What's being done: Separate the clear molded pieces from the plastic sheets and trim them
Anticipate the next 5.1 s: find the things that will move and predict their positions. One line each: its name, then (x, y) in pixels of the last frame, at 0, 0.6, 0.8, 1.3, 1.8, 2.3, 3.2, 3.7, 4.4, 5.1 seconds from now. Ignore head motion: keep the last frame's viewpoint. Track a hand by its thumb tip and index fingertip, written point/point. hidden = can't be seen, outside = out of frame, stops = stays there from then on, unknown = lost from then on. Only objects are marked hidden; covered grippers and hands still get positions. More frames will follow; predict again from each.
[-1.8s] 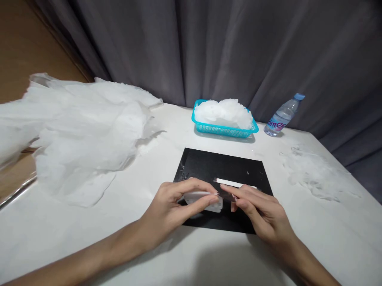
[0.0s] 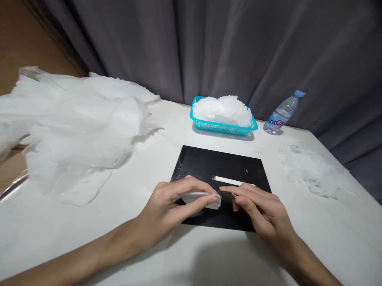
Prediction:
clear molded plastic piece: (203, 200) (202, 197) (202, 196) (203, 194) (211, 196) (217, 200) hidden hidden hidden hidden
pink thread snips: (228, 195) (246, 159) (247, 159) (248, 162) (256, 167) (256, 167) (256, 167) (252, 168) (269, 159) (269, 159)
white craft knife: (233, 182) (233, 182) (233, 182) (233, 182) (233, 182) (233, 182) (233, 182) (233, 182) (229, 178) (257, 155)
left hand: (210, 199)/(215, 202) (212, 190)/(216, 185) (213, 189)/(215, 189) (213, 182)/(212, 182) (214, 182)/(215, 176) (217, 185)/(213, 187) (177, 139)/(172, 143) (129, 131)/(119, 122) (111, 123)/(74, 110) (28, 75)/(27, 64)
right hand: (238, 197)/(221, 190) (247, 163)/(243, 157) (248, 161)/(244, 157) (247, 164)/(248, 163) (226, 182)/(219, 174) (227, 187)/(222, 186) (333, 151)/(329, 151) (251, 168)/(247, 168) (235, 180)/(234, 182) (256, 163)/(254, 160)

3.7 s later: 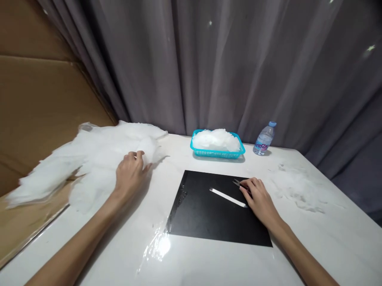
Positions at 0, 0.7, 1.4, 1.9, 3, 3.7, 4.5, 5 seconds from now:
pink thread snips: (242, 186) (247, 175) stops
white craft knife: (229, 198) (224, 195) (249, 175) (247, 174) (249, 170) (249, 183) (239, 193) (241, 194)
clear molded plastic sheet: hidden hidden (102, 155) (191, 220) (210, 220) stops
left hand: (150, 162)/(143, 156) (139, 157)/(118, 151) (106, 137)/(105, 131) unknown
right hand: (243, 186)/(241, 186) (229, 197)/(230, 200) (248, 181)/(247, 179) (246, 179)/(239, 174) (242, 175)/(242, 182) (234, 180)/(232, 188) (226, 191)/(224, 195) (228, 192)/(225, 195)

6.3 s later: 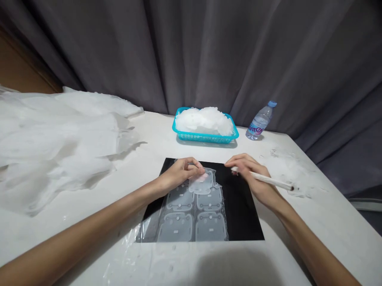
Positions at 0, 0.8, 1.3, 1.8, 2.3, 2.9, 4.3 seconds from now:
white craft knife: (266, 180) (211, 168) (219, 169) (221, 172) (237, 179) (232, 207) (227, 216)
clear molded plastic piece: (202, 181) (211, 187) (199, 175) (198, 179) (201, 181) (211, 188) (206, 190)
left hand: (209, 170)/(202, 172) (208, 189)/(200, 193) (203, 169)/(195, 165) (207, 181)/(202, 184) (209, 176)/(205, 178) (212, 186)/(206, 183) (209, 195)/(212, 190)
right hand: (236, 166)/(223, 171) (216, 164)/(213, 167) (210, 172)/(208, 170) (211, 175)/(207, 175) (226, 170)/(224, 173) (224, 185)/(222, 184) (215, 194)/(211, 182)

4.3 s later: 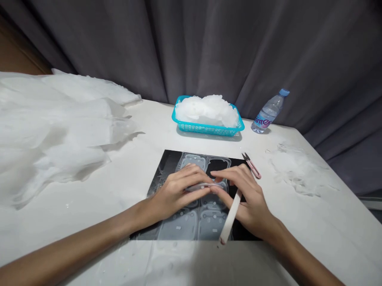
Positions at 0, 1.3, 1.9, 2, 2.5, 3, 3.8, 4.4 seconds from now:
white craft knife: (231, 216) (248, 218) (251, 214) (250, 209) (244, 214) (226, 194) (246, 187) (217, 187)
clear molded plastic piece: (208, 186) (209, 184) (212, 184) (211, 183) (210, 186) (195, 152) hidden hidden
clear molded plastic piece: (193, 162) (193, 162) (193, 162) (193, 162) (193, 162) (193, 162) (191, 167) (187, 168)
left hand: (210, 191)/(215, 186) (208, 189)/(211, 185) (212, 190)/(210, 183) (212, 188)/(210, 184) (209, 191)/(216, 187) (199, 145)/(195, 151) (189, 189)/(193, 174) (190, 191)/(191, 169)
right hand: (217, 190)/(214, 178) (226, 186)/(225, 185) (230, 181)/(228, 177) (227, 182)/(224, 173) (223, 186)/(220, 185) (219, 173)/(217, 170) (236, 169)/(219, 171) (193, 181)/(193, 183)

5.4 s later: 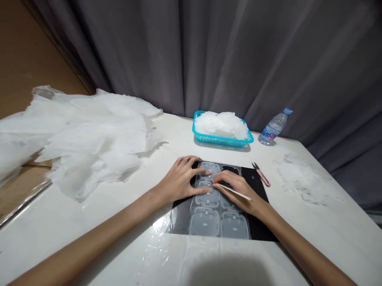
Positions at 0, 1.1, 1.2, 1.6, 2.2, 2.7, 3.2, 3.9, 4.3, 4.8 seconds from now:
white craft knife: (234, 192) (262, 162) (267, 166) (264, 192) (223, 181) (220, 170) (233, 174) (223, 173) (228, 183) (236, 175)
clear molded plastic piece: (208, 171) (228, 153) (227, 155) (205, 185) (207, 183) (215, 186) (208, 180) (212, 186) (209, 185) (212, 181)
left hand: (211, 192)/(210, 173) (207, 181)/(200, 181) (207, 174)/(198, 174) (215, 177)/(212, 170) (212, 180)/(207, 178) (212, 190)/(212, 196) (211, 171)/(205, 172) (217, 184)/(215, 179) (215, 176)/(206, 167) (216, 178)/(213, 176)
right hand: (216, 185)/(213, 187) (243, 146)/(237, 148) (241, 151)/(236, 154) (225, 182)/(211, 181) (207, 176)/(208, 178) (221, 162)/(221, 167) (218, 175)/(213, 174) (224, 165)/(218, 166) (218, 178)/(216, 179) (220, 170)/(216, 168)

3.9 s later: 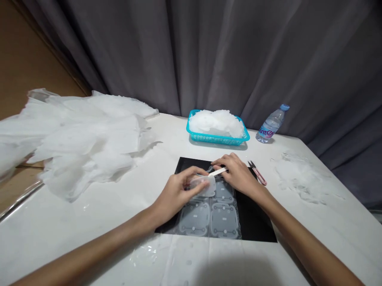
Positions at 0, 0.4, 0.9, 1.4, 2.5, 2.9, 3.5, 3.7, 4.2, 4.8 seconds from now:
white craft knife: (217, 172) (219, 183) (227, 174) (235, 177) (225, 189) (230, 184) (238, 104) (259, 142) (257, 207) (256, 215)
clear molded plastic piece: (204, 186) (200, 185) (203, 181) (206, 177) (207, 178) (201, 180) (225, 113) hidden hidden hidden
left hand: (208, 184)/(207, 179) (205, 176)/(198, 167) (206, 178)/(204, 176) (208, 182)/(202, 183) (202, 182)/(204, 182) (203, 182)/(205, 179) (204, 196)/(205, 179) (207, 197)/(211, 184) (222, 212)/(222, 181) (223, 212)/(224, 181)
right hand: (217, 165)/(212, 165) (208, 178)/(207, 179) (210, 170)/(207, 168) (213, 171)/(211, 170) (207, 184)/(204, 175) (210, 178)/(210, 177) (234, 91)/(235, 107) (244, 127)/(234, 139) (230, 202)/(228, 202) (234, 205)/(228, 207)

